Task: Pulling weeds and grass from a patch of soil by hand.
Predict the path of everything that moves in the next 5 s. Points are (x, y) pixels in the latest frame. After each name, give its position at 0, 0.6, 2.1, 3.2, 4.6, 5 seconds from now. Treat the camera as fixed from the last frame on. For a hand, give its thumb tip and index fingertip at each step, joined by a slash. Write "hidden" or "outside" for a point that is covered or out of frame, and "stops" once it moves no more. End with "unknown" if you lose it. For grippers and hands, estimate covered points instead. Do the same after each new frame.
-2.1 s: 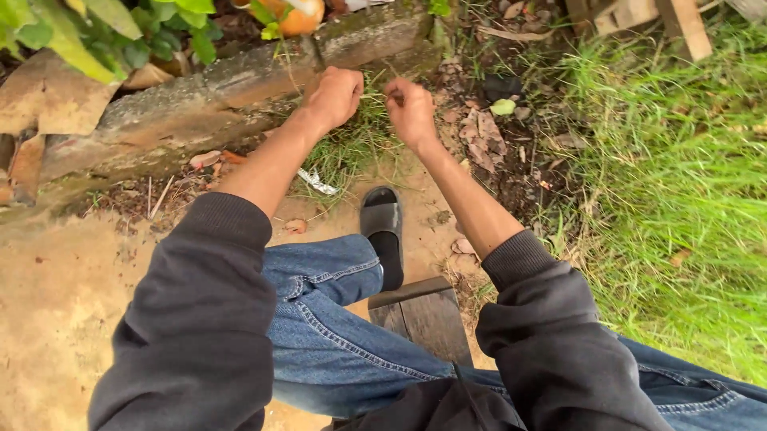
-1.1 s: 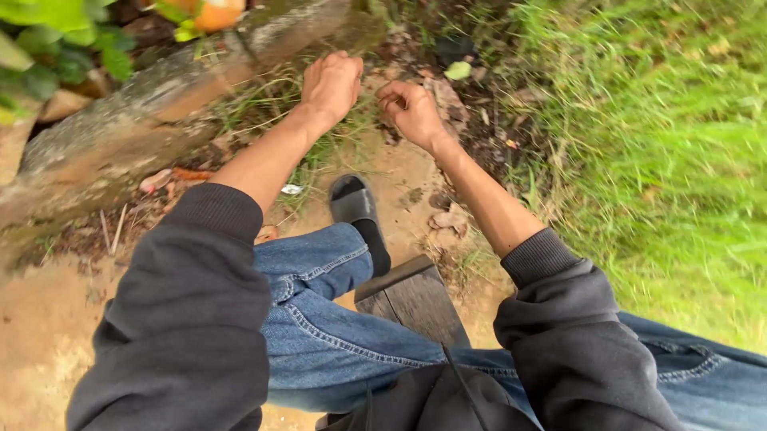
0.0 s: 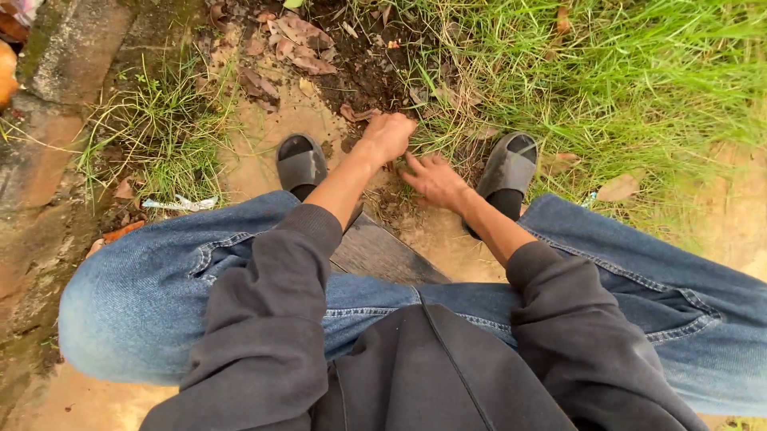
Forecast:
tuft of thin grass stems: (427, 140) (421, 130) (434, 105) (420, 79) (379, 89) (368, 110)
left hand: (401, 148)/(407, 151) (398, 139)/(399, 141) (421, 114)/(427, 112) (416, 90)/(420, 87) (363, 67)/(366, 66) (377, 70)/(383, 72)
right hand: (418, 203)/(403, 175) (436, 140)/(438, 141) (430, 123)/(434, 128) (423, 79)/(416, 74) (385, 132)/(396, 141) (357, 163)/(366, 163)

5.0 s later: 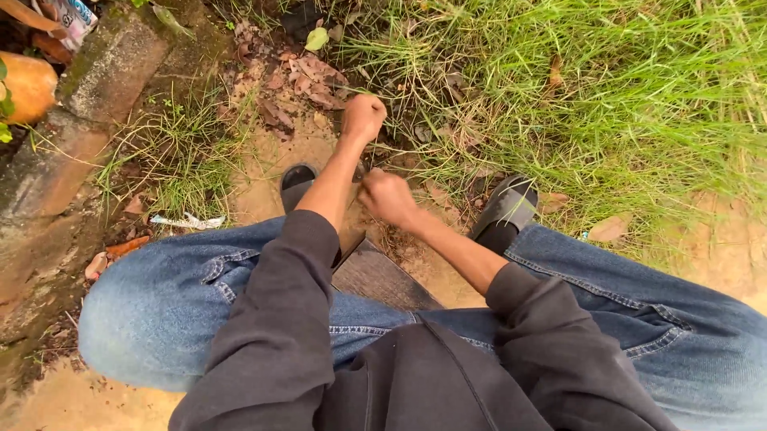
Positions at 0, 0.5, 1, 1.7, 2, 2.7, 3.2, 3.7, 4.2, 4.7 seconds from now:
tuft of thin grass stems: (373, 146) (349, 82) (175, 109) hidden hidden hidden hidden hidden hidden hidden
long grass weed: hidden hidden hidden hidden hidden (410, 90) (415, 80) (413, 52) outside (360, 1)
left hand: (383, 112)/(388, 114) (343, 55)/(344, 57) (125, 118)/(139, 117) (172, 104)/(178, 94) (224, 81)/(245, 65) (406, 116)/(397, 110) (413, 104)/(419, 111) (424, 87)/(428, 91) outside (336, 26)/(343, 23)
right hand: (360, 194)/(368, 194) (351, 98)/(352, 96) (216, 115)/(219, 123) (229, 75)/(220, 79) (349, 58)/(357, 73) (423, 89)/(426, 89) (413, 76)/(413, 88) (415, 50)/(407, 58) outside outside/(384, 9)

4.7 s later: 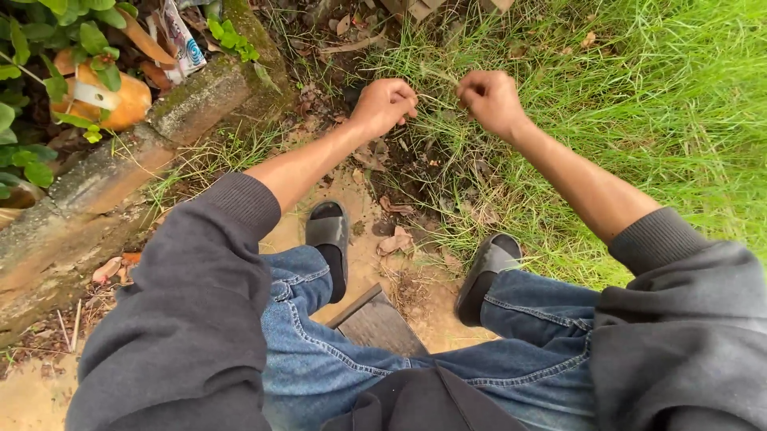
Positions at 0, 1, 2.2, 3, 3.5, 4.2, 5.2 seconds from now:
long grass weed: (436, 91) (435, 100) (436, 87) (440, 105) (444, 113) (436, 126) (438, 114)
left hand: (413, 105)/(418, 103) (417, 111)/(420, 105) (426, 105)/(433, 119) (436, 118)/(438, 134) (433, 109)/(435, 126) (431, 126)/(435, 136) (437, 101)/(444, 102)
right hand: (468, 94)/(454, 101) (446, 118)/(438, 124) (477, 81)/(473, 82) (462, 102)/(451, 60) (457, 122)/(451, 125) (445, 123)/(443, 129) (442, 109)/(440, 112)

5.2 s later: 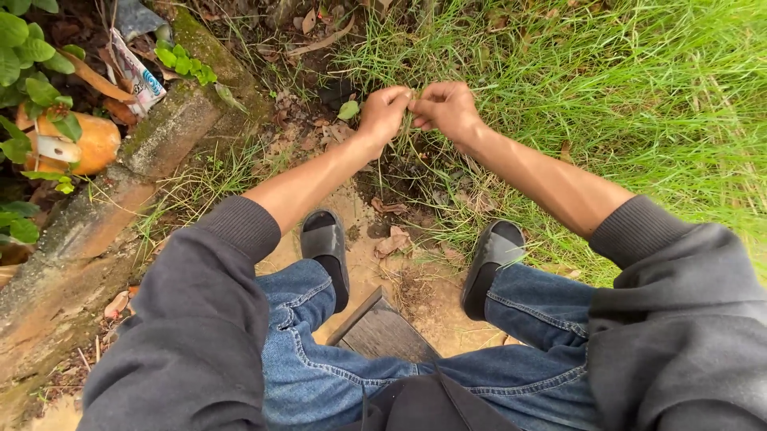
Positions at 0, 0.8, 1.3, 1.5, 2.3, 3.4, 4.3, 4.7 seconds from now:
long grass weed: (410, 110) (371, 98) (223, 150) (185, 169) hidden hidden hidden hidden
pale green grass stalk: hidden hidden hidden hidden hidden (463, 143) (441, 149) (416, 116)
left hand: (408, 96)/(416, 95) (376, 102)/(382, 75) (218, 148)/(218, 146) (177, 166)/(177, 164) (245, 130)/(229, 140) (450, 130)/(448, 136) (447, 117)/(460, 123) (378, 122)/(390, 130)
right hand: (413, 106)/(410, 109) (373, 99)/(368, 94) (227, 142)/(227, 148) (191, 161)/(188, 167) (288, 145)/(297, 151) (471, 146)/(466, 155) (427, 177)/(422, 187) (454, 131)/(446, 134)

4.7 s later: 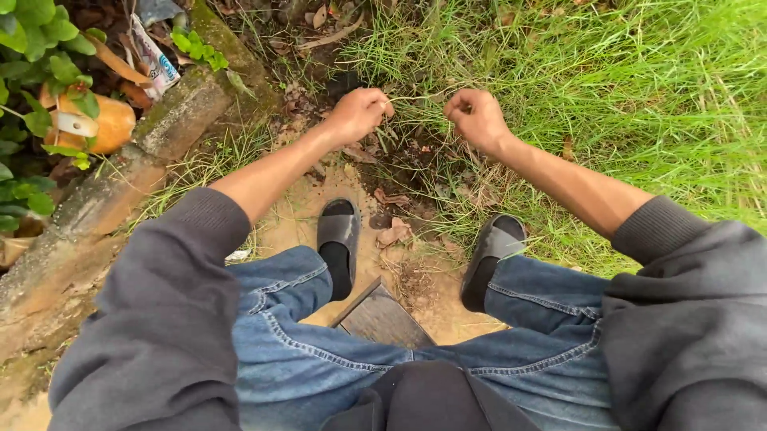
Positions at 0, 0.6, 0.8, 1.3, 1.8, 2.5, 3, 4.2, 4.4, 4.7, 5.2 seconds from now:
pale green grass stalk: (417, 102) (401, 89) (399, 73) (420, 86) (430, 86) (421, 120) (417, 95) (310, 112) (288, 121) (251, 138) (213, 165)
left hand: (380, 107)/(392, 116) (365, 96)/(371, 111) (370, 106)/(375, 114) (401, 109)/(409, 116) (407, 115)/(415, 124) (412, 132)/(409, 141) (406, 91)/(414, 93) (313, 112)/(314, 123) (292, 137)/(280, 137) (240, 150)/(225, 165) (179, 174)/(176, 138)
right hand: (454, 117)/(446, 120) (438, 97)/(433, 104) (433, 87)/(426, 95) (443, 54)/(435, 56) (476, 65)/(474, 54) (425, 130)/(424, 137) (426, 96)/(420, 100) (310, 108)/(306, 108) (298, 108)/(292, 109) (271, 130)/(263, 129) (251, 153)/(237, 143)

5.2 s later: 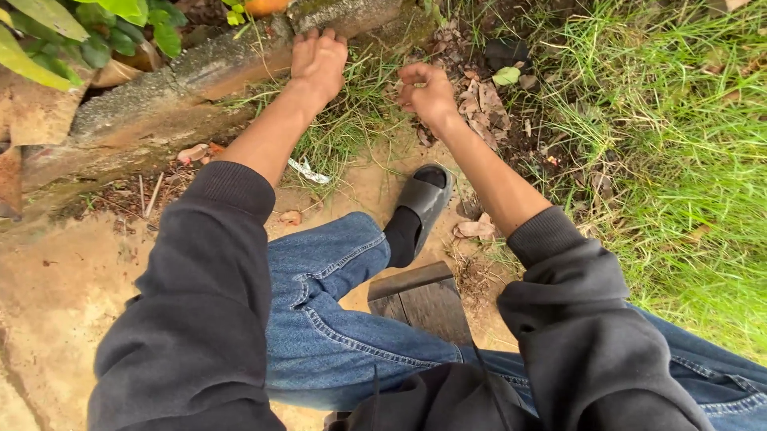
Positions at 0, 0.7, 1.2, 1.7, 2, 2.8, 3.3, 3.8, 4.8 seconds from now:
clump of green grass: hidden hidden hidden (601, 149) (601, 149) (594, 144) (597, 142) (629, 137) (693, 101)
left hand: (325, 80)/(338, 38) (418, 129)/(411, 124) (543, 130)/(529, 129) (582, 142)/(599, 137) (586, 139)/(611, 112) (573, 150)/(574, 154) (580, 149)/(583, 153) (622, 145)/(617, 154) (684, 81)/(679, 94)
right hand: (406, 93)/(397, 74) (489, 171)/(482, 173) (630, 186)/(623, 176) (661, 177)/(655, 179) (651, 174)/(627, 150) (607, 155)/(602, 143) (608, 145)/(598, 144) (639, 141)/(625, 153) (730, 111)/(714, 124)

